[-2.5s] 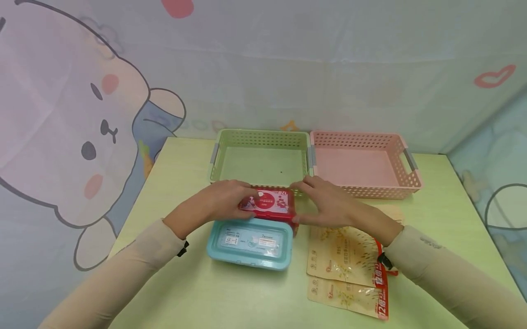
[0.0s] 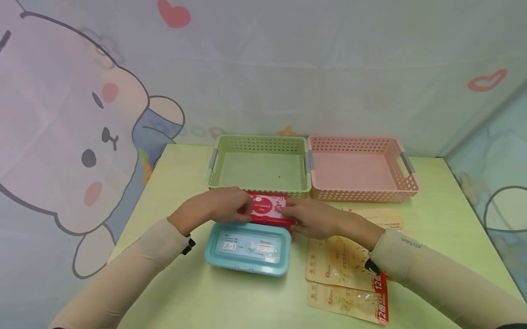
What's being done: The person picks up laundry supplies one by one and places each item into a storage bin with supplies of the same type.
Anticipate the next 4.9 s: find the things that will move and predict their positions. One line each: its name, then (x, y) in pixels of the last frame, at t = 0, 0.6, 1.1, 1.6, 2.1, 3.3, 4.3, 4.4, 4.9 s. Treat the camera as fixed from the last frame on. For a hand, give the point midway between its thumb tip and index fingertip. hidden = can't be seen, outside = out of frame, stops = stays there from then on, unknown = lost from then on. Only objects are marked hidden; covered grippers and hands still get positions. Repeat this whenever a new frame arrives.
red laundry pod box: (264, 212) (264, 210) (263, 206) (265, 203) (266, 198) (268, 192) (271, 178) (272, 176) (273, 170)
left hand: (246, 217) (246, 214) (246, 209) (247, 203) (250, 189) (239, 177) (241, 164) (240, 162) (240, 158)
right hand: (284, 224) (285, 222) (286, 217) (288, 207) (292, 197) (299, 187) (305, 170) (306, 170) (307, 161)

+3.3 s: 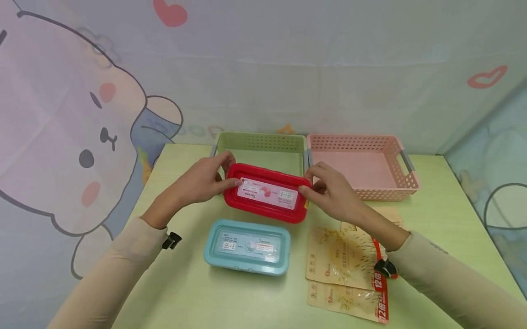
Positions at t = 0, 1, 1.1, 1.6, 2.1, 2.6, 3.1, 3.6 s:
red laundry pod box: (267, 192) (270, 178) (271, 175) (272, 169) (273, 161) (274, 154) (273, 141) (269, 134)
left hand: (238, 177) (240, 163) (239, 162) (238, 157) (238, 149) (240, 143) (238, 130) (235, 124)
right hand: (298, 186) (304, 169) (305, 169) (306, 160) (307, 154) (307, 146) (304, 138) (300, 130)

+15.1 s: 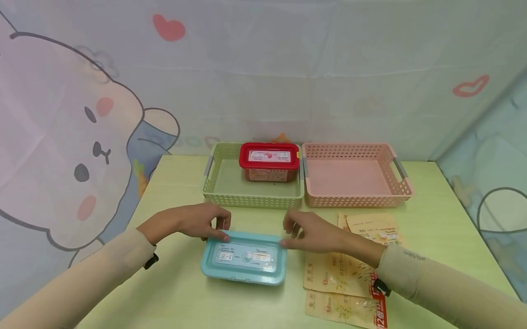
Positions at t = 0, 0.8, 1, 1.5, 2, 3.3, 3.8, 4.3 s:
light blue laundry pod box: (245, 258) (244, 258) (244, 258) (244, 258) (245, 258) (250, 244) (253, 238) (255, 224)
left hand: (226, 233) (224, 233) (224, 233) (224, 233) (220, 234) (226, 218) (228, 213) (229, 199)
right hand: (280, 234) (278, 241) (278, 241) (277, 240) (277, 244) (282, 227) (285, 220) (287, 207)

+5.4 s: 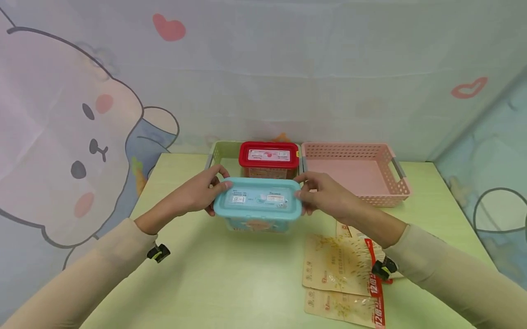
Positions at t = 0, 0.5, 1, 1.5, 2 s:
light blue laundry pod box: (258, 204) (262, 195) (263, 189) (266, 180) (265, 168)
left hand: (231, 183) (234, 173) (236, 165) (238, 156) (237, 145)
right hand: (291, 188) (295, 181) (295, 177) (297, 167) (295, 157)

